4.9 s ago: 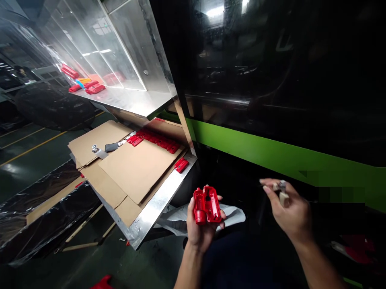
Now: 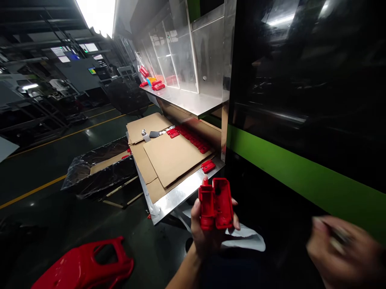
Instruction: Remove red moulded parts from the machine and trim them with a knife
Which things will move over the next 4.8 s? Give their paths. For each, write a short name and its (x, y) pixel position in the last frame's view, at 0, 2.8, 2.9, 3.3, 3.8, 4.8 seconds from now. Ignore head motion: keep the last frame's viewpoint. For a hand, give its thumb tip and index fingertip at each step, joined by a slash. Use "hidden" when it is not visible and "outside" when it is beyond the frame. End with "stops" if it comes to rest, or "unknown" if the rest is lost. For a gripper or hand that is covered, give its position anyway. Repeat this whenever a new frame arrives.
red moulded plastic housing: (215, 204) (175, 136) stops
red moulded plastic housing with hole: (208, 166) (208, 166) (208, 166) (210, 164) (204, 184) (209, 234)
left hand: (198, 196)/(209, 179) (188, 156)/(190, 152) (193, 162)/(195, 156) (210, 168)/(213, 161) (196, 169)/(212, 171) (201, 213)/(225, 207)

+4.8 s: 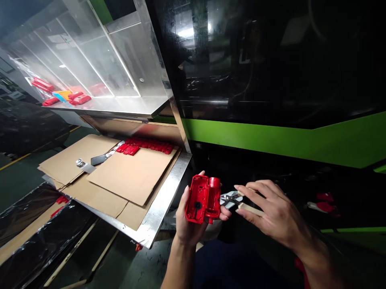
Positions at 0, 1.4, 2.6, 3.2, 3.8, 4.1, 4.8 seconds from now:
red moulded plastic housing with hole: (203, 199) (210, 208) (231, 212) (227, 204) (227, 204) (225, 211) (235, 219)
side cutters with pale handles: (241, 201) (261, 202) (244, 195) (239, 204) (241, 205) (251, 187) (244, 201)
left hand: (190, 185)/(205, 172) (195, 192)/(209, 176) (216, 199)/(216, 181) (220, 213)/(209, 188) (224, 214)/(211, 189) (206, 202)/(209, 183) (230, 206)/(229, 190)
right hand: (240, 207)/(238, 187) (258, 209)/(255, 185) (240, 200)/(239, 179) (236, 206)/(234, 186) (235, 207)/(234, 194) (236, 201)/(244, 176) (245, 195)/(241, 200)

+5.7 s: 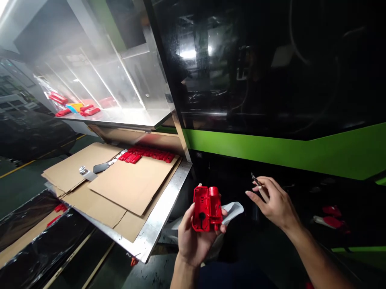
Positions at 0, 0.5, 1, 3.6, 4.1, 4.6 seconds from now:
red moulded plastic housing with hole: (207, 209) (217, 224) hidden (209, 227) (144, 220) (112, 208)
side cutters with pale handles: (259, 185) (249, 208) (229, 241) hidden hidden (208, 209)
left hand: (194, 200)/(202, 187) (200, 203)/(221, 192) unknown
right hand: (250, 190)/(254, 182) (250, 218)/(242, 192) (235, 244)/(232, 231) unknown

